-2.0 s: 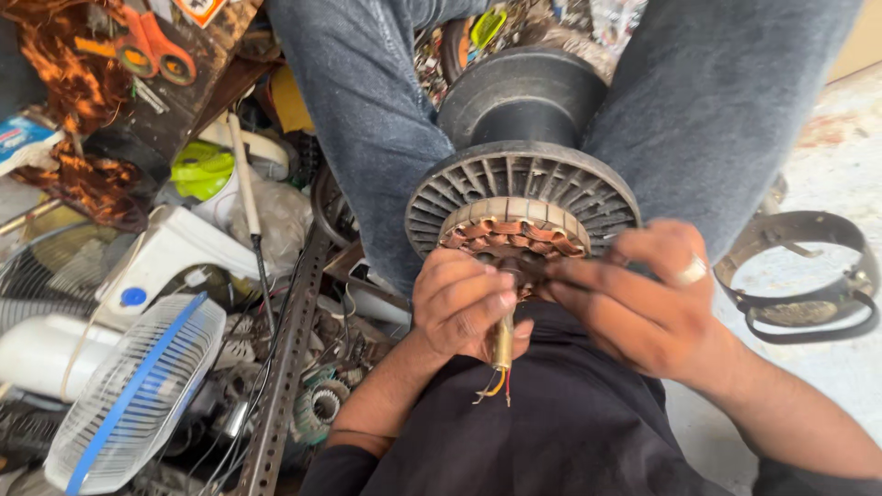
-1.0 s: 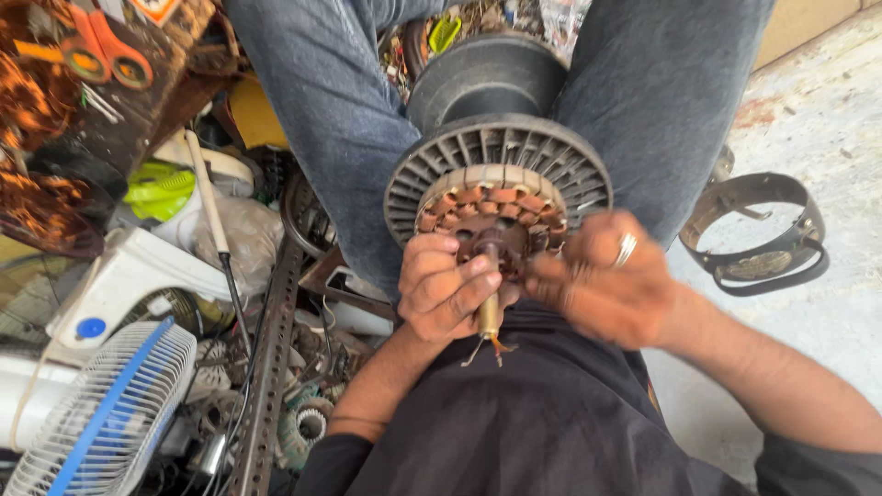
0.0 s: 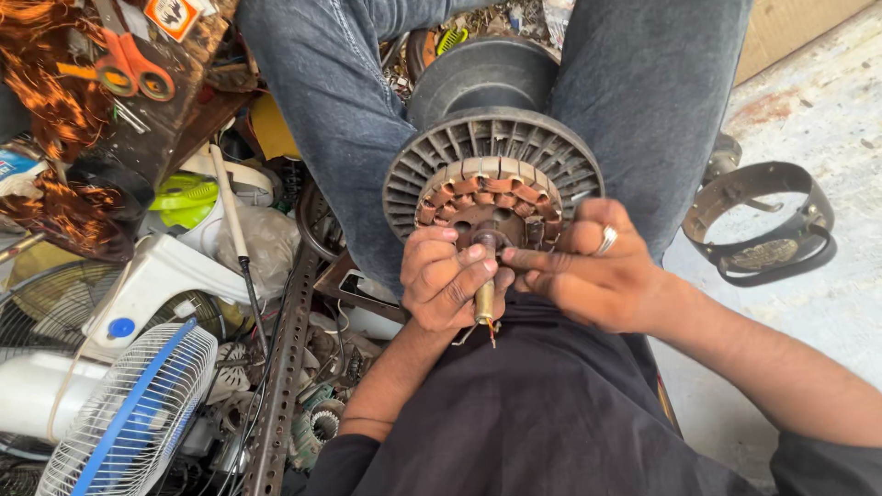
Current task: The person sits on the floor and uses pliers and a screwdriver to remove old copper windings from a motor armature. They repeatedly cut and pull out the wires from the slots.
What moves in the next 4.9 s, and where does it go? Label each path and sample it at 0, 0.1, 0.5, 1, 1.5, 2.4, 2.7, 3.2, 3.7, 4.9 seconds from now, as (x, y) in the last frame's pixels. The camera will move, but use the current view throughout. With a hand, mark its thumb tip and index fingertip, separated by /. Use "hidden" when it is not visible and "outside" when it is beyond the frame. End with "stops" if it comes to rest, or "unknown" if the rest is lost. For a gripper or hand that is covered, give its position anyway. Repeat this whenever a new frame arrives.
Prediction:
copper-wound motor armature with shaft: (489, 218) (485, 220) (485, 229) (492, 252) (496, 275) (485, 285) (482, 272) (481, 277) (495, 298) (477, 276)
left hand: (511, 268)/(494, 263) (511, 271)/(493, 267) (514, 278)/(495, 270) (502, 335)/(490, 337) (499, 348)/(492, 354) (500, 334)/(486, 337) (497, 320)/(481, 325) (521, 334)/(504, 338) (505, 351)/(489, 356) (516, 307)/(497, 314)
right hand: (525, 282)/(536, 280) (516, 247)/(525, 243) (517, 261)/(549, 271) (533, 287)/(524, 259) (537, 290)/(521, 279) (500, 300)/(520, 264) (500, 280)/(527, 259) (505, 284)/(518, 277) (525, 301)/(522, 267) (509, 272)/(524, 266)

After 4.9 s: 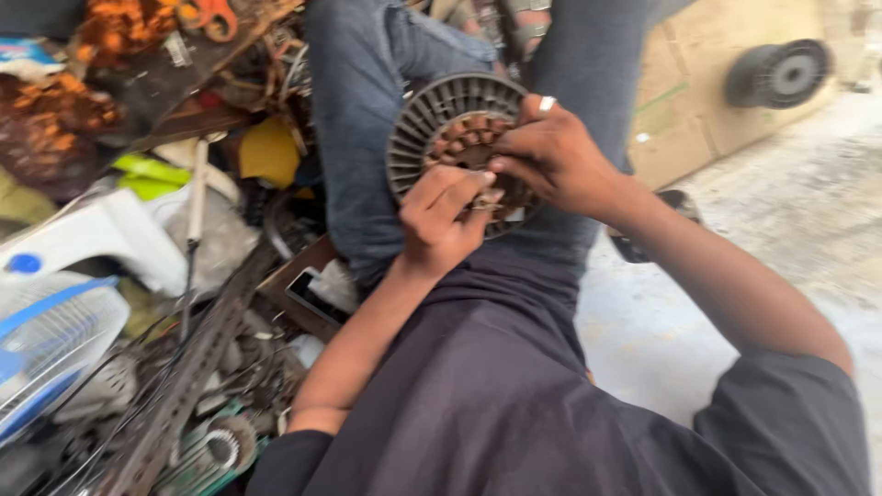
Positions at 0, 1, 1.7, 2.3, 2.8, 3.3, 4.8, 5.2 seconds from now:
copper-wound motor armature with shaft: (471, 154) (487, 163) (484, 157) (474, 153) (479, 169) (452, 174) (432, 163) (421, 179)
orange-handled scissors: (207, 11) (207, 11) (207, 11) (207, 11) (207, 11) (207, 11) outside (470, 105)
left hand: (498, 186)/(487, 172) (505, 205)/(497, 201) (510, 204)/(493, 198) (514, 208)/(496, 195) (505, 218)/(492, 188) (492, 218)/(491, 209) (448, 167)/(438, 144) (447, 98)/(516, 99)
right hand: (493, 167)/(507, 159) (520, 199)/(509, 173) (508, 175)/(512, 164) (507, 177)/(507, 159) (517, 198)/(510, 182) (504, 181)/(500, 164) outside (521, 164)/(535, 134)

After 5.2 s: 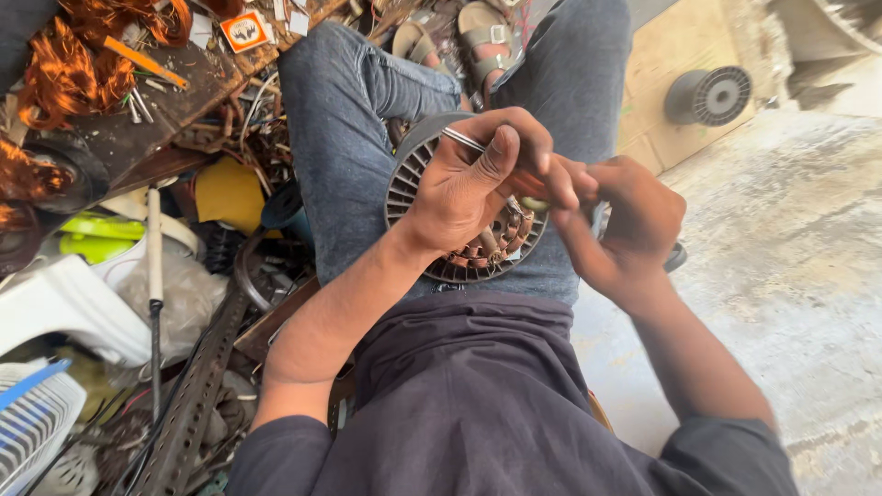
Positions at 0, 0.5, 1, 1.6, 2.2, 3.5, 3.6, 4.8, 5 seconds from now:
copper-wound motor armature with shaft: (489, 237) (497, 195) (484, 201) (476, 202) (477, 210) (479, 215) (480, 214) (491, 209) (488, 210)
orange-handled scissors: (503, 157) (602, 265) (542, 236) (519, 220) (516, 218) (520, 217) (519, 217) (537, 220) (547, 223)
left hand: (518, 166)/(567, 156) (517, 215)/(528, 149) (497, 180)/(491, 171) (506, 188)/(504, 178) (498, 178)/(497, 171) (499, 180)/(495, 177) (497, 181)/(492, 178) (499, 174)/(487, 171) (495, 175)/(486, 174)
right hand: (561, 207)/(569, 179) (621, 288)/(575, 238) (551, 275)/(546, 251) (524, 254)/(533, 226) (539, 244)/(520, 207) (538, 249)/(532, 218) (537, 251)/(529, 221) (543, 261)/(554, 233) (550, 265)/(557, 234)

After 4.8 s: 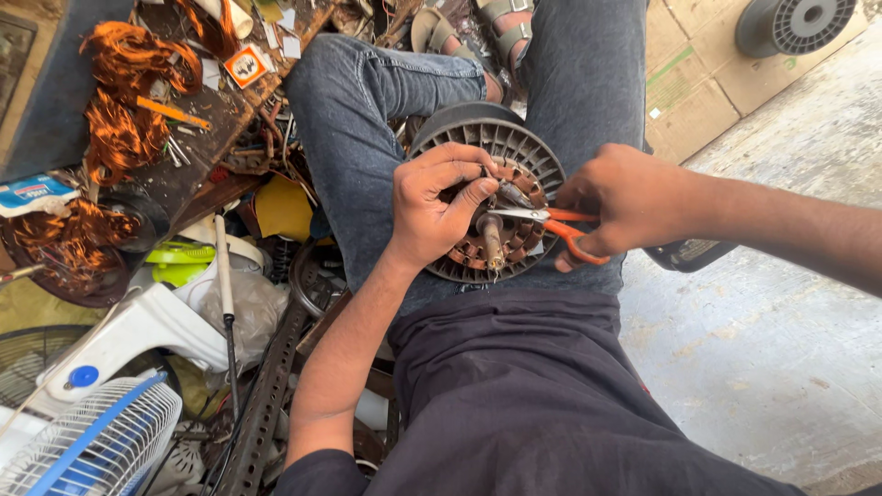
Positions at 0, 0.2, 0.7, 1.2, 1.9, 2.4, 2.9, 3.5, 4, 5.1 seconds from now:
orange-handled scissors: (551, 220) (562, 223) (542, 226) (537, 217) (526, 211) (533, 211) (531, 224) (525, 222) (514, 233) (517, 225)
left hand: (497, 181)/(485, 179) (494, 182)/(485, 181) (496, 187)/(489, 188) (506, 184)/(499, 185) (494, 183)/(492, 180) (497, 182)/(495, 178) (499, 186)/(499, 179) (495, 182)/(499, 177) (497, 175)/(493, 173) (466, 223)/(466, 220)
right hand: (558, 266)/(573, 230) (565, 271)/(576, 232) (548, 273)/(563, 235) (566, 252)/(540, 215) (563, 236)/(546, 212) (573, 228)/(538, 204) (548, 265)/(552, 226) (543, 259)/(544, 217) (546, 259)/(530, 235) (550, 245)/(575, 212)

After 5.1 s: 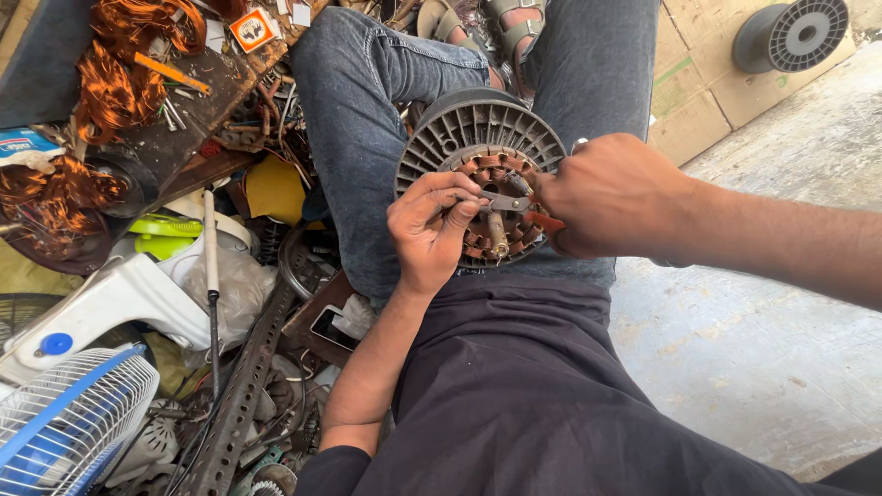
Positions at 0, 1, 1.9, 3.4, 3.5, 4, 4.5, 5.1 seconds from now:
copper-wound motor armature with shaft: (495, 207) (493, 209) (495, 183) (495, 183) (501, 192) (505, 180) (505, 185) (503, 175)
orange-handled scissors: (524, 207) (544, 225) (581, 151) hidden hidden hidden hidden hidden
red and yellow lead wires: (498, 258) (498, 258) (498, 258) (498, 258) (500, 261) (514, 276) hidden hidden
left hand: (476, 199)/(476, 197) (471, 211)/(471, 205) (300, 271)/(277, 263) (373, 69)/(339, 41) (438, 175)/(428, 148) (504, 237)/(499, 208) (514, 246)/(495, 215) (527, 236)/(503, 196)
right hand: (555, 228)/(582, 198) (567, 245)/(555, 230) (564, 186)/(606, 159) (506, 238)/(502, 190) (489, 253)/(487, 215) (514, 259)/(531, 260) (771, 73)/(780, 83) (534, 174)/(511, 148)

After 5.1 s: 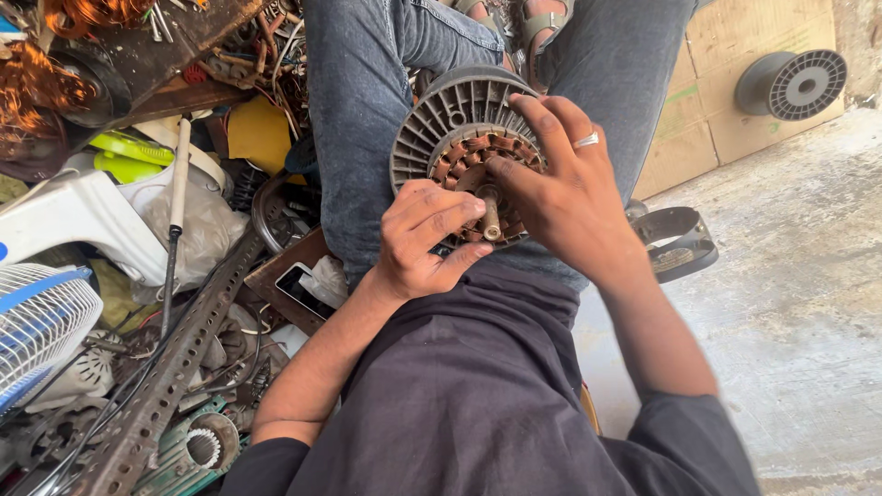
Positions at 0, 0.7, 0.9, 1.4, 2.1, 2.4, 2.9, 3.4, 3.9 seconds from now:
copper-wound motor armature with shaft: (485, 182) (482, 201) (484, 201) (490, 194) (488, 191) (490, 196) stops
left hand: (495, 249)/(479, 206) (480, 271)/(488, 179) (487, 266)/(496, 177) (500, 250)/(494, 178) (501, 182)/(517, 96) (505, 170)/(530, 97) (505, 150)/(541, 109) (498, 174)/(508, 115) (498, 175)/(512, 116)
right hand: (514, 190)/(495, 159) (501, 191)/(497, 162) (502, 197)/(493, 160) (503, 177)/(503, 150) (510, 169)/(514, 147) (512, 169)/(515, 148) (514, 159)/(525, 147) (511, 158)/(515, 146) (520, 154)/(523, 141)

